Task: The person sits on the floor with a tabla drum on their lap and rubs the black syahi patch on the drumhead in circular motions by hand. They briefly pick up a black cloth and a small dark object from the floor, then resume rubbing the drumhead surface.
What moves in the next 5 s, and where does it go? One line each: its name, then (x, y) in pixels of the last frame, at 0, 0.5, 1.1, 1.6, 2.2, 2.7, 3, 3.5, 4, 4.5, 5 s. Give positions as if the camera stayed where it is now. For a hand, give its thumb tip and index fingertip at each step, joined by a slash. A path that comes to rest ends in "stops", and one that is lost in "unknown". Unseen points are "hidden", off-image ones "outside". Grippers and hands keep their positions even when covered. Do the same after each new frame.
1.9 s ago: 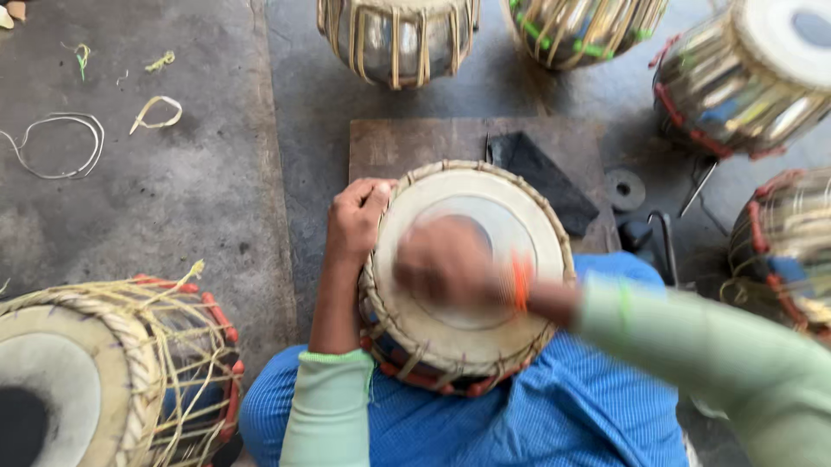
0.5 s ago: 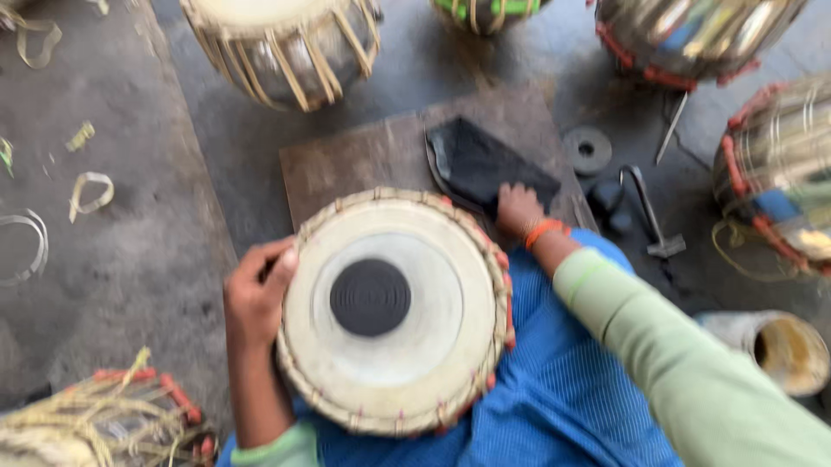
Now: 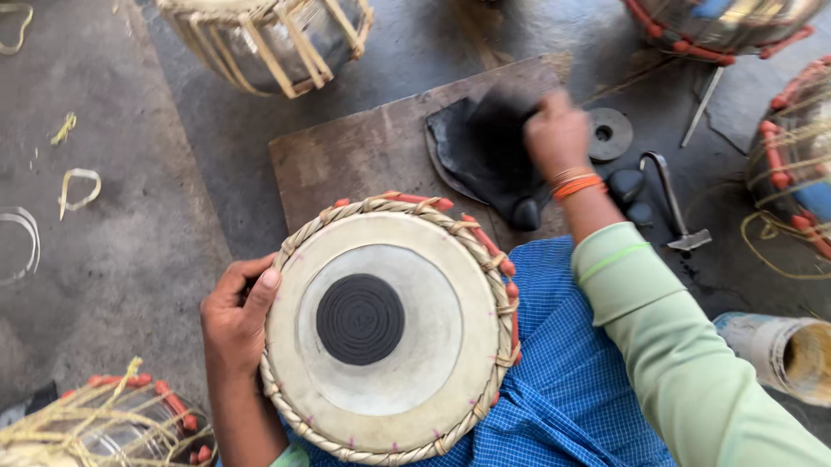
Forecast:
tabla drum with cream head and black patch: (387, 328) (392, 328) (393, 322) (395, 323) (396, 318) stops
left hand: (272, 273)/(274, 260) (279, 271)/(281, 259) (284, 266)/(285, 253) (285, 265)/(287, 252) (289, 261)/(290, 248) (291, 261)/(292, 248) (294, 258)/(295, 245) stops
right hand: (537, 129)/(543, 112) (553, 181)/(532, 154) (560, 196)/(530, 169) (555, 183)/(529, 163) (554, 179)/(528, 161) (558, 175)/(530, 157) (559, 160)/(539, 154) (552, 160)/(539, 150) (564, 176)/(529, 148) (560, 167)/(532, 139) (556, 170)/(529, 145)

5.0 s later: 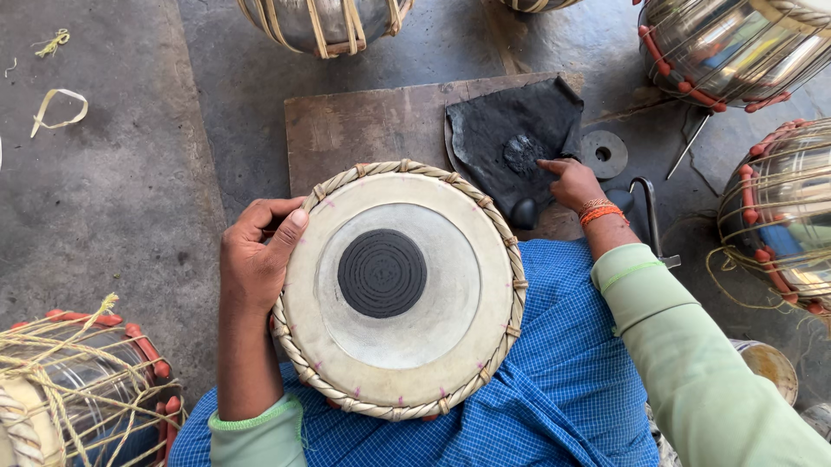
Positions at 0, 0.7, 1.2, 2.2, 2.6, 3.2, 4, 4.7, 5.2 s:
tabla drum with cream head and black patch: (397, 291) (403, 290) (424, 259) (403, 263) (399, 275) (398, 274) (414, 260) (424, 257) (414, 264)
left hand: (303, 213)/(304, 202) (308, 211)/(309, 200) (316, 186)/(312, 184) (326, 193)/(318, 157) (321, 213)/(312, 173) (321, 209)/(310, 171) (347, 194)/(327, 158) (356, 187)/(337, 156) (343, 198)/(327, 167)
right hand: (549, 184)/(528, 157) (554, 178)/(532, 158) (557, 161)/(542, 150) (565, 172)/(553, 154) (536, 192)/(537, 155) (567, 163)/(556, 154) (496, 249)/(481, 210) (473, 247)/(463, 213) (560, 175)/(559, 151)

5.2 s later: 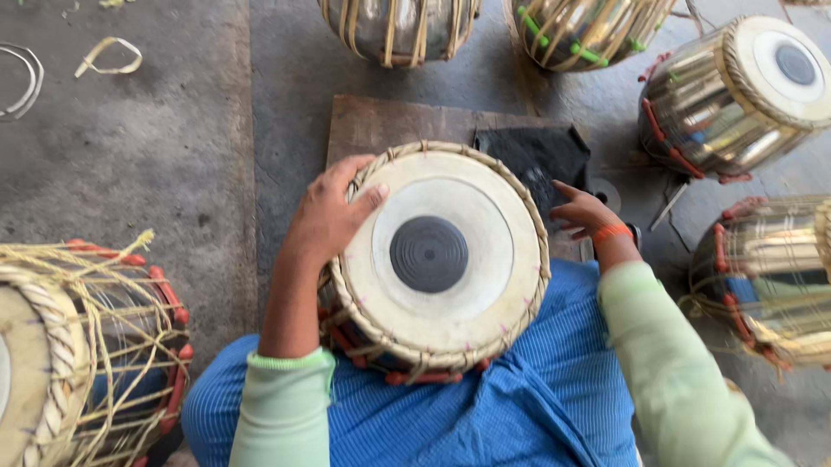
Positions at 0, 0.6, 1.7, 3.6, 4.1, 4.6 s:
right hand: (560, 211)/(561, 191) (602, 208)/(588, 182) (562, 235)/(551, 220) (459, 290)/(442, 241) (464, 290)/(450, 243) (460, 306)/(444, 245)

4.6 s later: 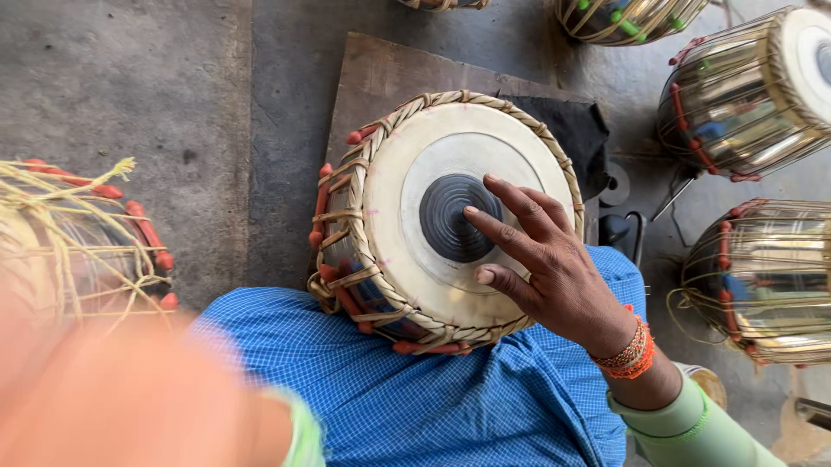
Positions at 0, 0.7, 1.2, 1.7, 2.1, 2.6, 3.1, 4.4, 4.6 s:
right hand: (477, 279)/(467, 212) (472, 275)/(470, 209) (468, 280)/(457, 215) (475, 276)/(466, 219) (574, 187)/(580, 179) (614, 199)/(601, 171) (497, 283)/(487, 223) (581, 199)/(577, 168) (569, 210)/(581, 165)

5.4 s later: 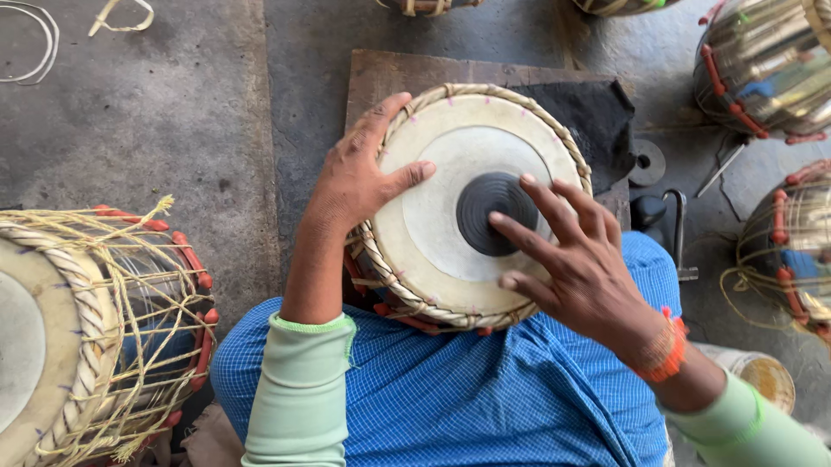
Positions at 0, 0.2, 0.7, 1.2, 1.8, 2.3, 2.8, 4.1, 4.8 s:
left hand: (434, 169)/(400, 93) (432, 171)/(401, 97) (436, 161)/(403, 92) (431, 166)/(406, 102) (428, 169)/(400, 105) (401, 151)/(359, 114) (423, 162)/(393, 100) (424, 166)/(392, 100) (423, 155)/(397, 92)
right hand: (502, 284)/(497, 224) (505, 271)/(511, 210) (512, 237)/(522, 173) (495, 249)/(489, 194) (488, 253)/(482, 201) (501, 226)/(507, 172) (474, 243)/(462, 191) (472, 240)/(467, 188) (481, 248)/(470, 194)

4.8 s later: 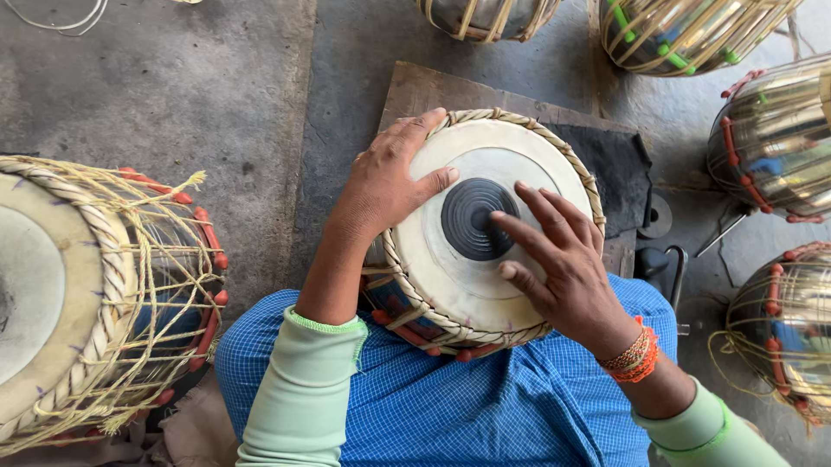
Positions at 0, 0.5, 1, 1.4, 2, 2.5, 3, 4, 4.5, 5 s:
left hand: (454, 174)/(438, 110) (458, 174)/(439, 111) (457, 174)/(439, 112) (457, 175)/(439, 112) (453, 169)/(420, 113) (452, 174)/(426, 110) (454, 173)/(422, 114) (436, 184)/(388, 120) (451, 185)/(428, 113) (452, 184)/(429, 113)
right hand: (499, 273)/(496, 219) (488, 273)/(479, 223) (484, 278)/(476, 223) (485, 279)/(477, 222) (500, 289)/(507, 229) (496, 292)/(495, 236) (486, 294)/(480, 242) (543, 249)/(571, 197) (511, 298)/(509, 245) (500, 313)/(493, 253)

